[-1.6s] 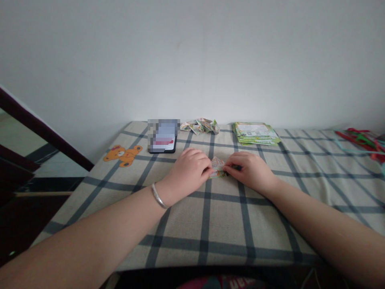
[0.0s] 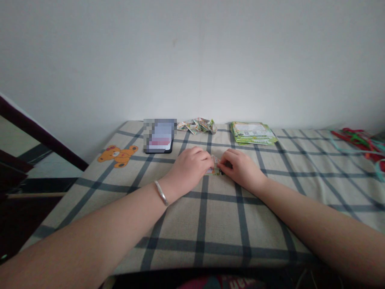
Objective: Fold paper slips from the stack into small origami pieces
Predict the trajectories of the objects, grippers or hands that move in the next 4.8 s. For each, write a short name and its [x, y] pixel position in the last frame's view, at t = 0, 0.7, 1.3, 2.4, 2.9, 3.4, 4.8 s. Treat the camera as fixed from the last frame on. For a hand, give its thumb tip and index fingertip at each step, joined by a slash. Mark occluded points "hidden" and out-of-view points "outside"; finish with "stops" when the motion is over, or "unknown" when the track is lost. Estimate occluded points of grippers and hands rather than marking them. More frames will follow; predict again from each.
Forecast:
left hand: [210, 169]/[211, 169] [207, 173]/[212, 173] [202, 174]/[207, 174] [198, 171]/[199, 174] [202, 169]/[199, 170] [204, 170]/[210, 161] [212, 172]/[213, 171]
right hand: [221, 164]/[225, 168] [225, 170]/[216, 172] [228, 171]/[220, 172] [239, 169]/[234, 173] [230, 165]/[226, 161] [229, 167]/[226, 166] [225, 170]/[226, 171]

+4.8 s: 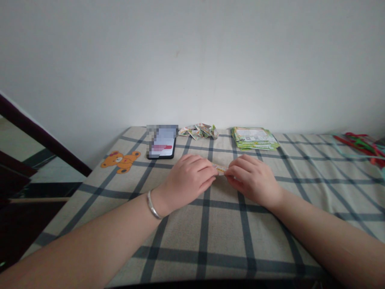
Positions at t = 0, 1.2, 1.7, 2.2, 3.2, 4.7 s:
partly folded printed paper slip: [220, 170] [215, 182] [217, 176] [217, 175] stops
left hand: [214, 178]/[215, 177] [208, 177]/[209, 179] [216, 185]/[215, 183] [212, 186]/[211, 184] [210, 178]/[209, 180] [211, 185]/[213, 184]
right hand: [227, 176]/[228, 177] [224, 186]/[220, 183] [223, 184]/[221, 184] [223, 181]/[225, 184] [222, 176]/[225, 180] [222, 172]/[223, 176]

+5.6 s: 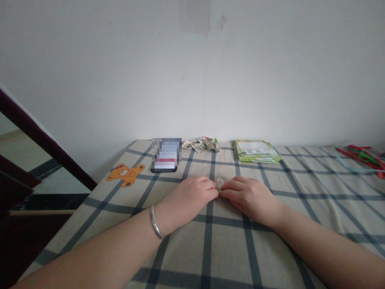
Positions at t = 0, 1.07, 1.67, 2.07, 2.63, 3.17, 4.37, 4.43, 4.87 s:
left hand: [214, 199]/[214, 199] [209, 198]/[209, 197] [204, 196]/[203, 199] [209, 196]/[208, 197] [211, 193]/[213, 189] [216, 196]/[216, 179] [215, 193]/[219, 189] [215, 193]/[218, 191] [216, 188]/[216, 190]
right hand: [226, 197]/[222, 198] [237, 194]/[230, 196] [244, 193]/[240, 198] [247, 192]/[244, 198] [233, 192]/[229, 186] [234, 193]/[224, 189] [232, 191]/[230, 193] [232, 192]/[230, 194] [230, 189]/[228, 190]

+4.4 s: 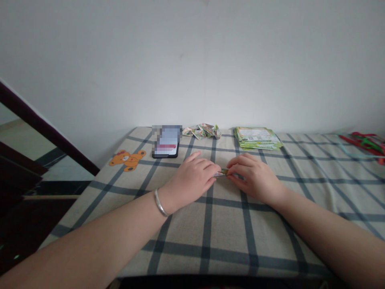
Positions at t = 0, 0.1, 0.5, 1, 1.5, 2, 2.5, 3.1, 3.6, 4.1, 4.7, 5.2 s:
left hand: [215, 178]/[219, 174] [214, 177]/[217, 175] [215, 173]/[215, 175] [218, 175]/[217, 177] [216, 173]/[215, 177] [218, 174]/[216, 179] [220, 177]/[219, 180] [219, 175]/[219, 178] [216, 172]/[219, 172] [216, 172]/[220, 171] [212, 172]/[222, 158] [215, 173]/[225, 165]
right hand: [231, 176]/[229, 178] [230, 176]/[229, 178] [229, 174]/[227, 174] [229, 175]/[227, 174] [230, 173]/[227, 171] [228, 175]/[226, 175] [226, 177]/[225, 179] [227, 176]/[227, 177] [233, 171]/[231, 174] [229, 172]/[226, 167] [233, 164]/[232, 166] [228, 174]/[222, 172]

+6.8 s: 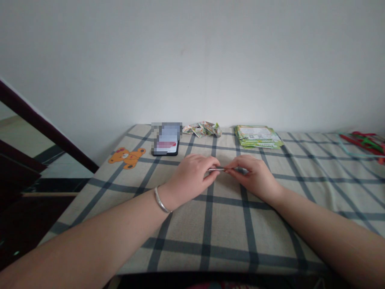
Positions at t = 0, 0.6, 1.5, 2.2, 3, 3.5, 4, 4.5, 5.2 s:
left hand: [217, 173]/[218, 169] [219, 174]/[222, 168] [220, 175]/[219, 170] [220, 173]/[217, 173] [219, 173]/[219, 176] [218, 172]/[218, 175] [217, 173]/[216, 173] [218, 175]/[216, 175] [216, 171]/[217, 169]

